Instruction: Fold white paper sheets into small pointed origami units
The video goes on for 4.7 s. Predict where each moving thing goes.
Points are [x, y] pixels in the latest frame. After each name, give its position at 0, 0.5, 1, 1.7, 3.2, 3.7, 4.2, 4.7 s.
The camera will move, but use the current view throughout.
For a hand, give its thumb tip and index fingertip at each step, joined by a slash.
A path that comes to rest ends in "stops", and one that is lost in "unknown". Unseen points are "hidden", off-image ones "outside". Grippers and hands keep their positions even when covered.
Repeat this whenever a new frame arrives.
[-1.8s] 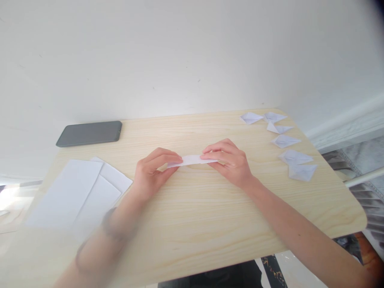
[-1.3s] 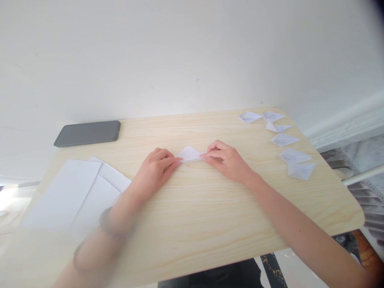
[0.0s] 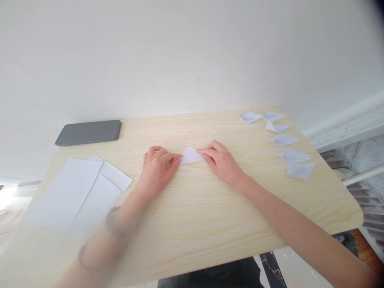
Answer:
folded white origami paper: [191, 156] [191, 156] [193, 155] [193, 156] [188, 167] [190, 162] [204, 148] [192, 165]
left hand: [179, 161]/[182, 158] [178, 161]/[187, 156] [178, 161]/[187, 156] [177, 161]/[188, 156] [183, 166]/[186, 168] [179, 164]/[181, 167] [170, 160]/[172, 162] [186, 169]/[191, 167]
right hand: [204, 155]/[196, 152] [204, 154]/[199, 149] [196, 161]/[198, 142] [214, 157]/[205, 135] [198, 164]/[193, 165] [208, 160]/[203, 161] [219, 148]/[215, 148] [198, 167]/[195, 168]

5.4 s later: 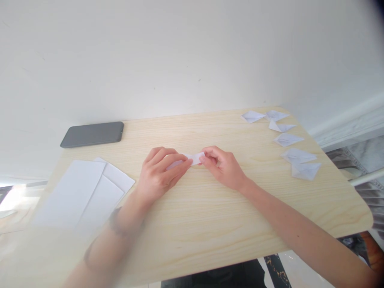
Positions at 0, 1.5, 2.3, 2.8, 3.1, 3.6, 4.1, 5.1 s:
folded white origami paper: [192, 160] [191, 160] [194, 151] [193, 154] [194, 155] [194, 153] [192, 153] [180, 178]
left hand: [185, 169]/[192, 165] [190, 167]/[192, 161] [181, 162]/[189, 155] [182, 164]/[188, 160] [186, 167]/[191, 162] [185, 165]/[193, 160] [181, 161]/[186, 150] [189, 165]/[190, 169]
right hand: [203, 160]/[201, 156] [203, 161]/[198, 158] [208, 154]/[202, 155] [206, 158]/[203, 158] [206, 161]/[200, 161] [203, 160]/[197, 161] [207, 159]/[199, 156] [203, 171]/[195, 169]

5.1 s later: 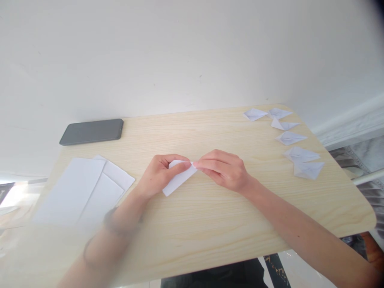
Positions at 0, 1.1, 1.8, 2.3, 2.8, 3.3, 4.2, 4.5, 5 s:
folded white origami paper: [181, 176] [184, 182] [182, 181] [182, 181] [184, 178] [194, 162] stops
left hand: [190, 163]/[191, 168] [196, 170]/[194, 174] [193, 170]/[192, 174] [193, 170]/[192, 173] [193, 170]/[193, 170] [191, 166]/[189, 158] [186, 163]/[190, 160] [187, 162]/[186, 162] [187, 165]/[187, 162]
right hand: [203, 170]/[196, 168] [202, 173]/[205, 178] [199, 174]/[209, 180] [200, 174]/[208, 179] [201, 171]/[208, 178] [206, 160]/[205, 159] [206, 164]/[201, 164] stops

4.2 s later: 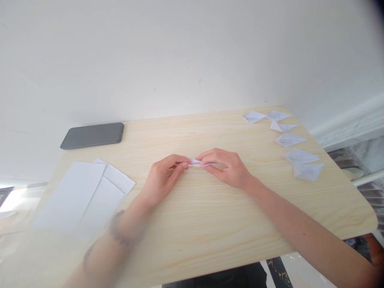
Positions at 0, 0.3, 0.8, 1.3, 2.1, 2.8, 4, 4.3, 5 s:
left hand: [186, 166]/[191, 163] [187, 165]/[186, 165] [187, 168]/[187, 165] [190, 172]/[191, 171] [189, 167]/[189, 164] [182, 161]/[181, 163] [188, 167]/[184, 166] [187, 168]/[186, 164] [184, 161]/[183, 165]
right hand: [206, 166]/[201, 167] [206, 167]/[202, 166] [205, 166]/[202, 166] [205, 168]/[201, 169] [204, 168]/[200, 167] [205, 163]/[198, 159] stops

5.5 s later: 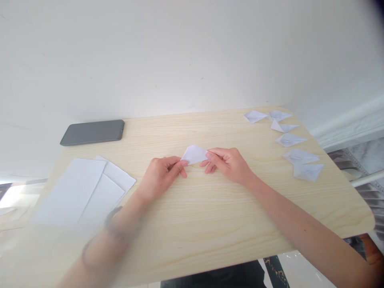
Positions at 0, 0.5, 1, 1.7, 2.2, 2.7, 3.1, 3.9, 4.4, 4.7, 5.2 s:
folded white origami paper: [194, 155] [195, 161] [194, 153] [195, 151] [195, 152] [195, 155] [194, 159] [196, 159] [202, 164] [199, 168] [194, 173]
left hand: [187, 163]/[185, 177] [190, 168]/[185, 186] [185, 161]/[186, 172] [184, 163]/[181, 177] [176, 169]/[179, 178] [185, 162]/[180, 178] [190, 168]/[187, 157] [195, 173]/[191, 155] [193, 166]/[195, 158] [193, 157]/[202, 165] [192, 159]/[196, 167]
right hand: [208, 155]/[203, 163] [208, 156]/[212, 171] [208, 154]/[203, 159] [211, 152]/[202, 150] [212, 152]/[204, 152] [209, 153]/[203, 158] [208, 156]/[203, 162] [203, 167]/[199, 162] [204, 165]/[204, 167] [201, 168]/[202, 170] [204, 168]/[202, 166]

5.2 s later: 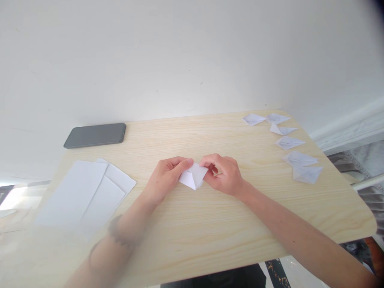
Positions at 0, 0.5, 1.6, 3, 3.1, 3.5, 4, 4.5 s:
folded white origami paper: [194, 175] [193, 174] [193, 172] [200, 173] [201, 171] [199, 175] stops
left hand: [192, 161]/[195, 169] [189, 160]/[195, 168] [188, 159]/[190, 160] [190, 165]/[192, 168] [191, 165]/[196, 169] [191, 164]/[201, 165] [191, 164]/[198, 166] [190, 163]/[196, 166]

